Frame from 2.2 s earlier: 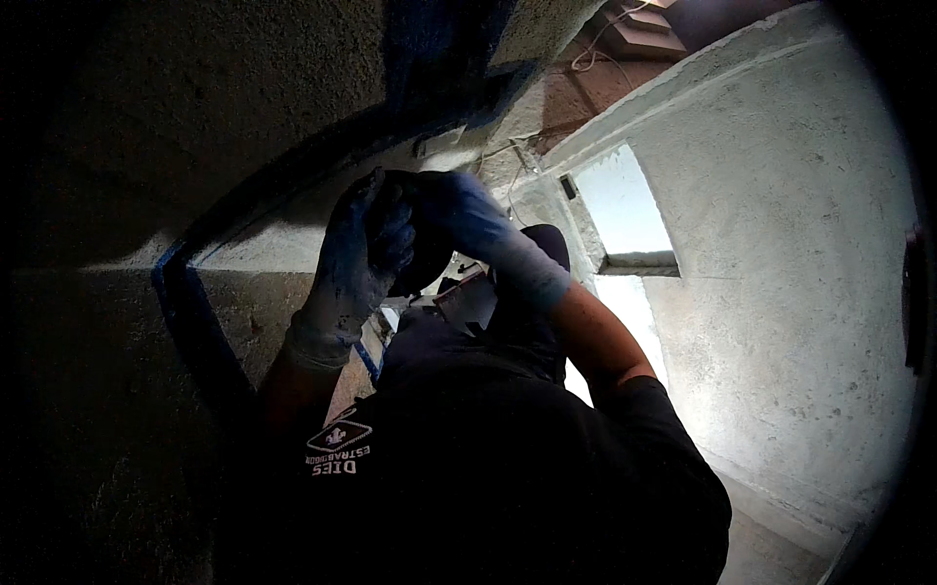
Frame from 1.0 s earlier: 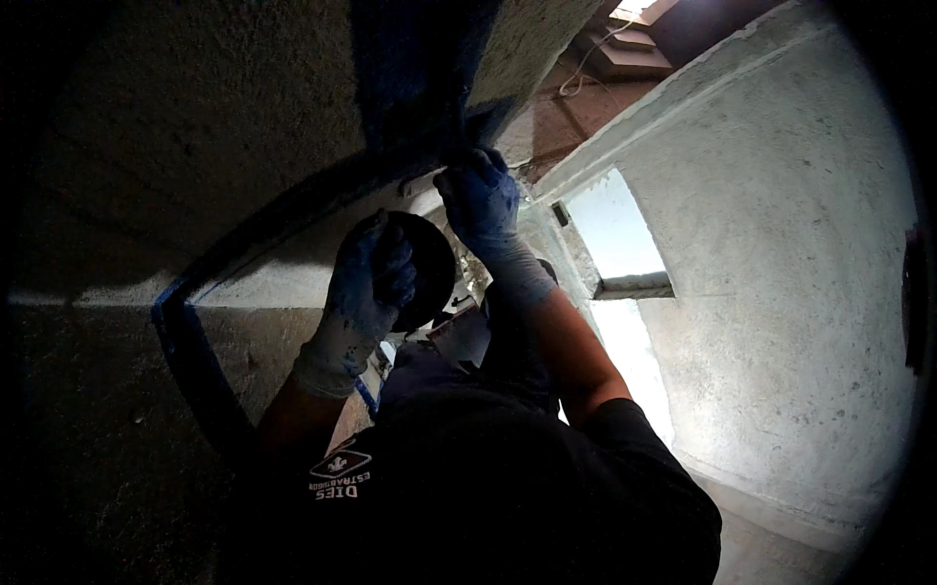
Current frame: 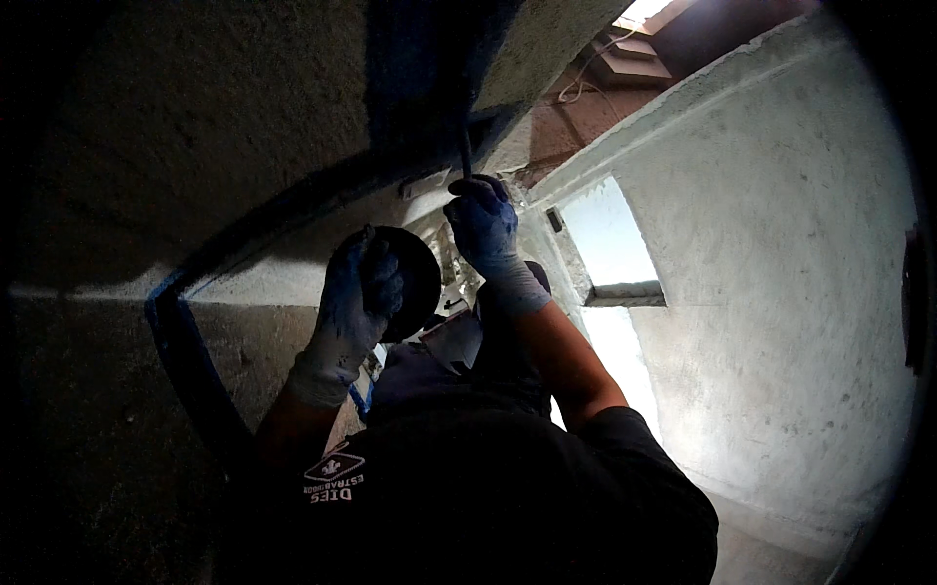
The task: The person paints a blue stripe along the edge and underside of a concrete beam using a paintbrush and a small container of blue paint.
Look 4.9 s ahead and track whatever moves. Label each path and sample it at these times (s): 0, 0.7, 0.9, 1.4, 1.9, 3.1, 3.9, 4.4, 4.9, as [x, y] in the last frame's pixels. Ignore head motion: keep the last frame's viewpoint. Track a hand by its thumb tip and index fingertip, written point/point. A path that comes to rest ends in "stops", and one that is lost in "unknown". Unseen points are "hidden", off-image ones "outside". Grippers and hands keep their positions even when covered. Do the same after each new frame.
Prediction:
small black paint bucket: [395, 282] [389, 281] [387, 288] [377, 290] [377, 292] [388, 297] [386, 298] [392, 299] [384, 297]
paintbrush: [466, 151] [478, 122] [469, 127] [458, 137] [459, 138] [512, 69] [488, 67] [483, 72] [544, 51]
left hand: [372, 253]/[369, 232] [378, 265]/[367, 235] [384, 277]/[362, 237] [371, 281]/[350, 245] [343, 268]/[353, 250] [358, 263]/[374, 257] [362, 252]/[366, 276] [369, 252]/[368, 279] [358, 252]/[360, 274]
right hand: [443, 210]/[448, 204] [457, 198]/[462, 184] [449, 198]/[454, 183] [434, 196]/[435, 182] [432, 193]/[433, 174] [503, 133]/[498, 125] [503, 143]/[492, 120] [487, 162]/[477, 140] [553, 129]/[539, 118]

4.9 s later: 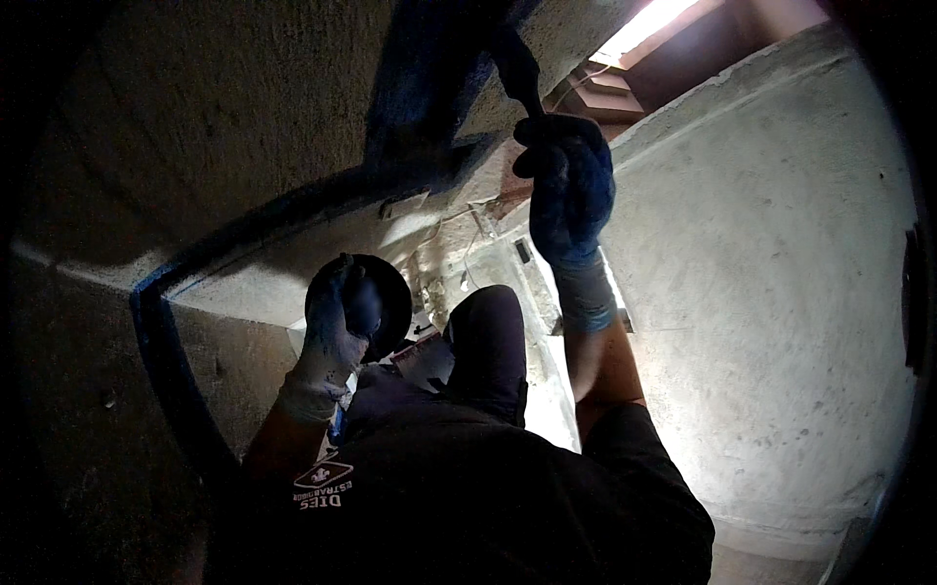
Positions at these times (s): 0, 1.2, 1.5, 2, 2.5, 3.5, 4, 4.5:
small black paint bucket: [366, 309] [370, 307] [375, 298] [388, 285] [394, 276] [374, 291] stops
paintbrush: [526, 88] [444, 177] [451, 225] [444, 249] [438, 270] [447, 175] [458, 176] [459, 171]
left hand: [343, 265]/[345, 285] [368, 287]/[355, 260] [366, 276]/[371, 265] [368, 242]/[374, 255] [379, 221]/[381, 250] [348, 258]/[360, 259] [340, 253]/[353, 269] [348, 252]/[361, 261]
right hand: [530, 153]/[518, 145] [434, 224]/[433, 215] [497, 233]/[481, 234] [404, 260]/[401, 255] [454, 261]/[455, 269] [439, 215]/[443, 208] stops

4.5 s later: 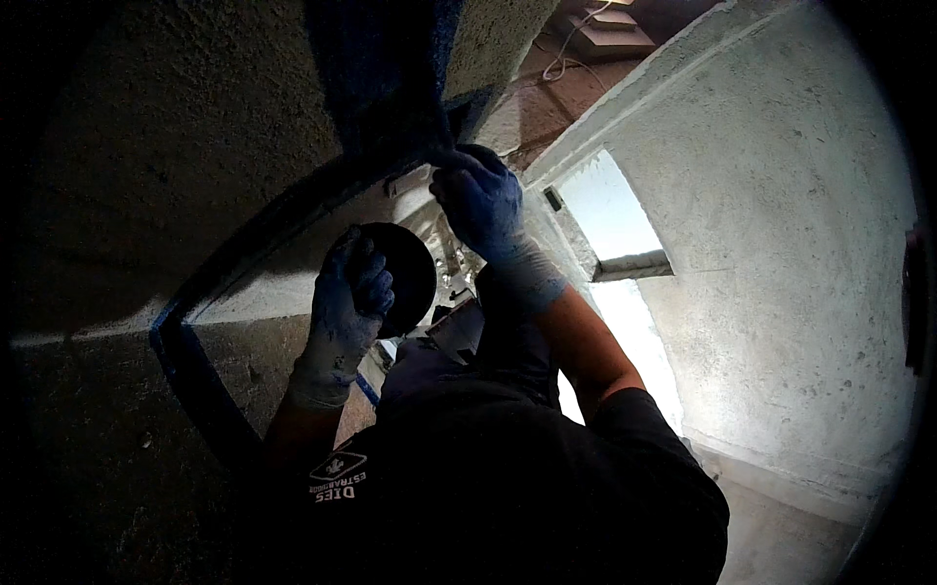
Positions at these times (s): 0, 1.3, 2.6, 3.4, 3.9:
small black paint bucket: [388, 279] [388, 285] [376, 303] [390, 308] [444, 288]
paintbrush: [447, 137] [436, 141] [386, 173] [488, 229] [507, 195]
left hand: [347, 245]/[360, 252] [346, 250]/[362, 257] [336, 270]/[348, 278] [363, 288]/[379, 285] [396, 257]/[411, 284]
right hand: [440, 189]/[443, 181] [437, 193]/[436, 181] [403, 211]/[405, 193] [558, 197]/[531, 216] [558, 152]/[527, 181]

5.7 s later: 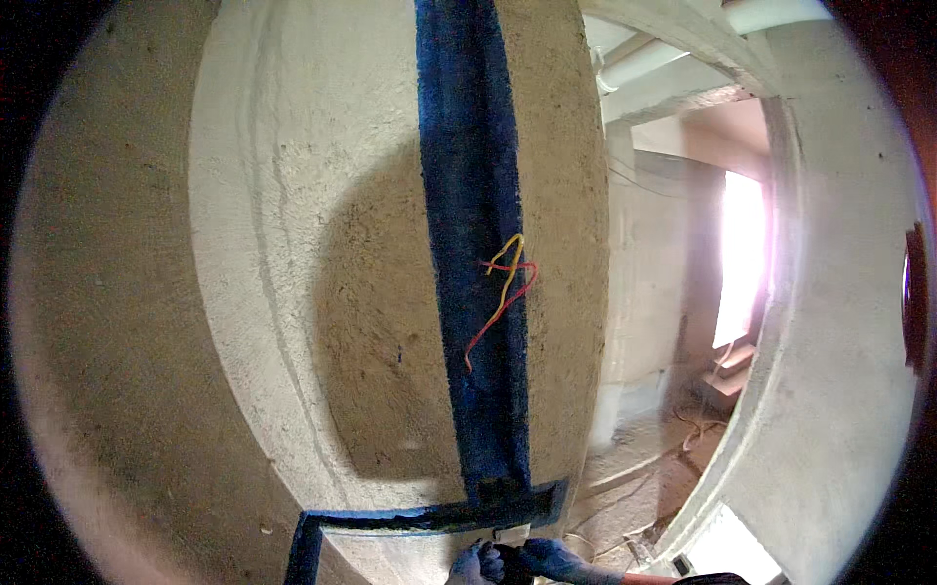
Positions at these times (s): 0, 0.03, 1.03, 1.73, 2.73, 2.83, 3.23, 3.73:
small black paint bucket: [502, 565] [501, 564] [494, 566] [525, 510] [511, 483] [516, 466] [497, 407] [490, 415]
paintbrush: [512, 553] [512, 553] [611, 432] [589, 385] [536, 452] [547, 441] [552, 404] [540, 383]
left hand: [481, 538]/[482, 554] [483, 536]/[482, 554] [487, 537]/[484, 547] [500, 491]/[505, 501] [499, 448]/[508, 454] [502, 425]/[515, 431] [483, 372]/[488, 384] [475, 380]/[474, 386]
right hand: [520, 559]/[523, 556] [520, 560]/[524, 556] [614, 438]/[611, 430] [590, 367]/[591, 351] [547, 469]/[537, 457] [556, 449]/[555, 439] [565, 390]/[559, 395] [558, 376]/[543, 373]

